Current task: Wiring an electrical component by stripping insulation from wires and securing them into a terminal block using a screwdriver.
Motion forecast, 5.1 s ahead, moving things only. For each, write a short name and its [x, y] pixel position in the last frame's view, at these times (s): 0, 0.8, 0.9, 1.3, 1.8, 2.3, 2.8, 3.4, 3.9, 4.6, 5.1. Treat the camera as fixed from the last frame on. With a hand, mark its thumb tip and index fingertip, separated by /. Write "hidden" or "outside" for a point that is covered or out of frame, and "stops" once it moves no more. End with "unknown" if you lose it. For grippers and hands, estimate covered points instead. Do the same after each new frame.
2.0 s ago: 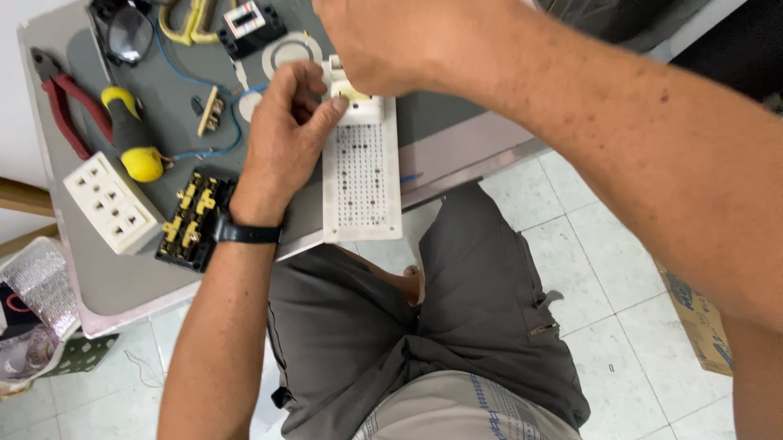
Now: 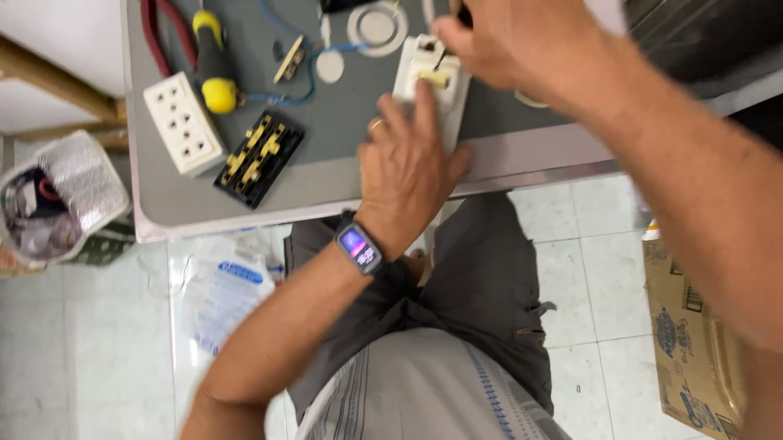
white perforated switch board: [434, 108] [462, 47] [476, 67] [450, 60] [448, 67] [450, 71] [454, 73] [459, 118] [470, 124] stops
small black screwdriver: [462, 15] hidden hidden hidden hidden hidden hidden [507, 128] [521, 112] [539, 92] [553, 76]
beige fuse cover: [290, 60] [290, 60] [290, 60] [290, 60] [290, 60] [290, 60] [290, 60] [290, 60] [363, 50] [477, 34] [470, 41]
left hand: [469, 154]/[421, 84] [489, 105]/[386, 16] [487, 96]/[385, 21] [442, 82]/[398, 29] [435, 86]/[399, 35] [430, 89]/[400, 43] [430, 89]/[402, 46] [444, 119]/[415, 129] [300, 74]/[291, 71] [460, 37]/[481, 20] [452, 56]/[466, 37]
right hand: [446, 27]/[477, 27] [574, 144]/[571, 114] [513, 121]/[516, 85] [469, 96]/[475, 61] [467, 100]/[470, 69] [468, 102]/[474, 70] [466, 104]/[475, 72] [485, 113]/[501, 88] [508, 102]/[513, 81] [558, 112]/[552, 88] [540, 69]/[544, 47]

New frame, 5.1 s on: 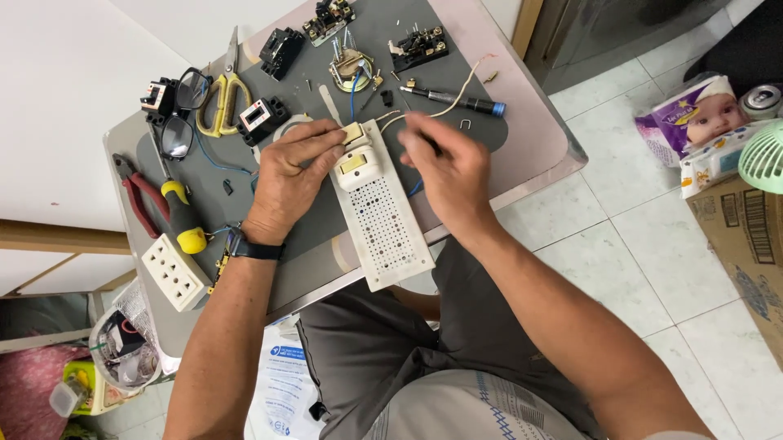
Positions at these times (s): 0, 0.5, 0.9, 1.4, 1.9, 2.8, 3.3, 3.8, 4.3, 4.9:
white perforated switch board: [373, 202] [373, 202] [373, 202] [378, 208] [381, 195] [350, 191] stops
black socket base with brass terminals: [224, 266] [224, 266] [224, 266] [224, 266] [224, 266] [240, 274] [249, 281] [271, 258] [376, 237] [428, 232]
short blue wire: [257, 197] [257, 197] [257, 197] [257, 197] [257, 197] [257, 197] [257, 197] [257, 197] [257, 197] [275, 241]
small black screwdriver: [423, 138] [388, 121] [392, 121] [395, 115] [417, 134] [463, 173] [465, 171] [439, 163] [425, 150] [425, 150]
beige fuse cover: [349, 133] [351, 133] [350, 138] [350, 142] [351, 131] [327, 125] stops
left hand: [342, 148]/[345, 131] [346, 148]/[344, 131] [335, 156]/[343, 134] [338, 171]/[335, 139] [392, 165]/[339, 115] [257, 286]/[218, 275] [262, 287]/[218, 271] [283, 267]/[233, 243] [326, 272]/[326, 233] [260, 186]/[260, 177]
right hand: [407, 139]/[405, 118] [358, 119]/[362, 96] [358, 128]/[358, 101] [367, 126]/[369, 98] [447, 146]/[443, 117] [432, 178]/[424, 160] [434, 175]/[426, 154] [421, 169]/[419, 154] [388, 228]/[360, 209] [448, 206]/[396, 210]

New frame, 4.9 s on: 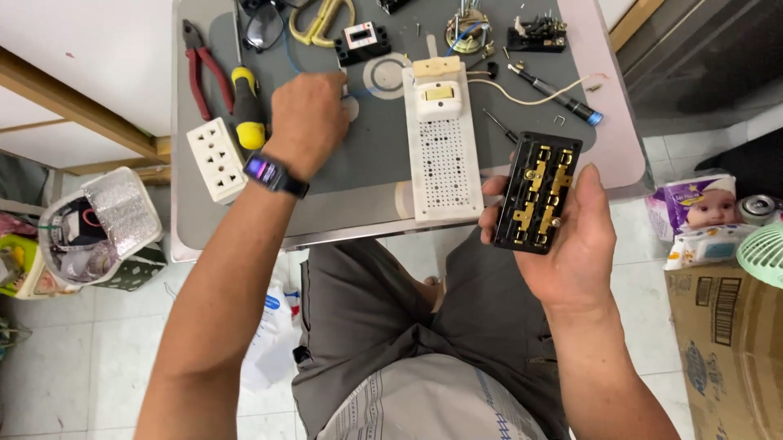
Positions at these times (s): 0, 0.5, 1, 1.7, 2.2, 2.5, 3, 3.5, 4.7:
black socket base with brass terminals: [537, 193] [532, 199] [527, 202] [514, 203] [502, 212] [523, 219] [504, 235] [492, 228] [449, 346]
short blue wire: [340, 166] [350, 210] [339, 211] [443, 273] [440, 282] [423, 289] [403, 315] [434, 304] outside
left hand: [334, 107]/[336, 99] [334, 182]/[353, 185] [313, 147]/[302, 160] [448, 235]/[454, 223] [453, 242]/[461, 228] [463, 251]/[476, 242] [476, 270]/[490, 262] [491, 259]/[486, 282] [445, 389]/[402, 420]
right hand: [588, 168]/[513, 162] [566, 176]/[514, 173] [568, 194]/[513, 172] [554, 182]/[507, 161] [541, 183]/[498, 180] [559, 188]/[532, 220] [549, 205]/[500, 194] [528, 201]/[494, 183] [459, 388]/[474, 383]

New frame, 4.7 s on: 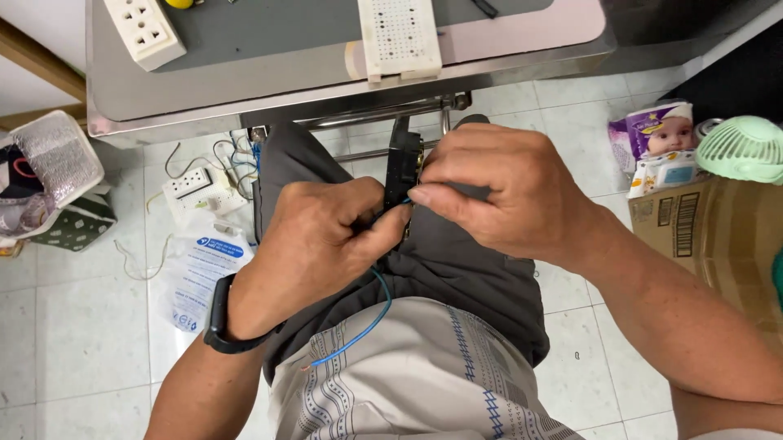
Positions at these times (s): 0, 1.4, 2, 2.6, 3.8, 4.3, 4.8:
black socket base with brass terminals: [401, 171] [457, 257] [456, 266] [429, 274] [432, 267] [432, 272] [418, 261]
short blue wire: [387, 297] [376, 345] [386, 360] [358, 362] [371, 379] [364, 382] [363, 371]
left hand: [396, 204]/[346, 233] [450, 255]/[388, 287] [454, 264]/[385, 298] [442, 276]/[400, 283] [431, 262]/[457, 203] [423, 260]/[456, 203] [404, 246]/[436, 195]
right hand: [410, 190]/[427, 187] [503, 255]/[501, 236] [512, 268]/[516, 285] [479, 266]/[482, 263] [476, 254]/[475, 263] [447, 237]/[450, 242] [431, 217]/[433, 234]

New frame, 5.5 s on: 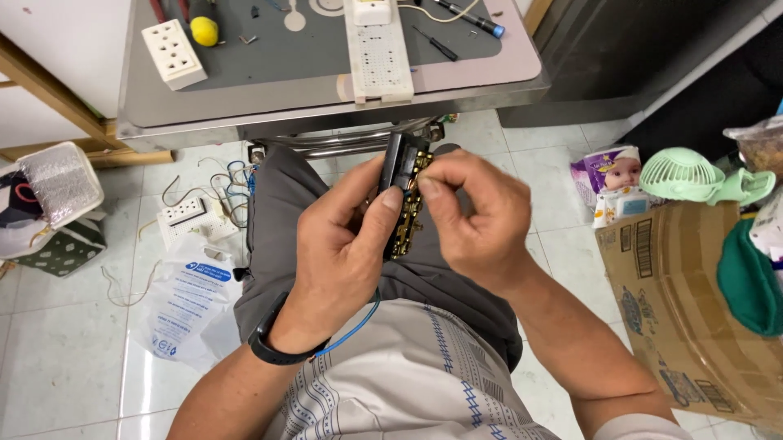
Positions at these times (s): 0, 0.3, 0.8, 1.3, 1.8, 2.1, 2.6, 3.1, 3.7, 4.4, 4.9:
black socket base with brass terminals: [404, 196] [419, 199] [411, 188] [393, 176] [380, 162] [388, 159] [381, 157] [400, 207] [409, 218] [400, 200] [415, 203]
short blue wire: [374, 303] [395, 305] [400, 302] [382, 296] [367, 313] [359, 307] [347, 297] [333, 286] [341, 286] [340, 273] [344, 274]
left hand: [393, 193]/[400, 152] [408, 196]/[414, 154] [405, 190]/[409, 147] [380, 179]/[378, 136] [375, 190]/[368, 142] [381, 191]/[371, 151] [362, 152]/[378, 125] [389, 172]/[417, 142] [419, 176]/[447, 165] [402, 172]/[422, 168] [407, 173]/[437, 162]
right hand: [427, 180]/[426, 188] [439, 192]/[437, 191] [445, 178]/[440, 193] [421, 209]/[419, 199] [401, 187]/[401, 180] [409, 190]/[401, 193] [411, 200]/[396, 196] [420, 163]/[425, 152] [453, 161]/[484, 191] [420, 166]/[417, 167] [431, 172]/[433, 160]

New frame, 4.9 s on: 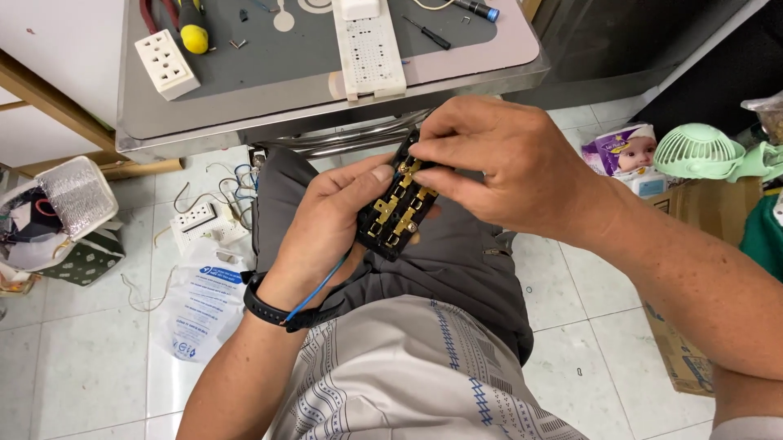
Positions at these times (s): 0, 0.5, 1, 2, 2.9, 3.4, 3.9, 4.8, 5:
black socket base with brass terminals: [400, 199] [394, 201] [361, 197] [272, 40] stops
short blue wire: [330, 275] [336, 293] [324, 280] [252, 112] [255, 114] [254, 124] stops
small black screwdriver: [431, 34] [431, 34] [431, 34] [367, 34] [297, 38] [296, 33] [294, 25] [292, 23] [283, 21]
left hand: [388, 170]/[422, 157] [386, 175]/[407, 150] [352, 180]/[359, 158] [254, 30]/[268, 21] [257, 36]/[265, 22] stops
right hand: [412, 167]/[413, 155] [398, 166]/[409, 168] [369, 180]/[362, 175] [361, 31]/[364, 11] [316, 36]/[310, 31] [312, 27]/[305, 24] [309, 18]/[300, 16] [281, 15]/[302, 8] [275, 2]/[298, 8]

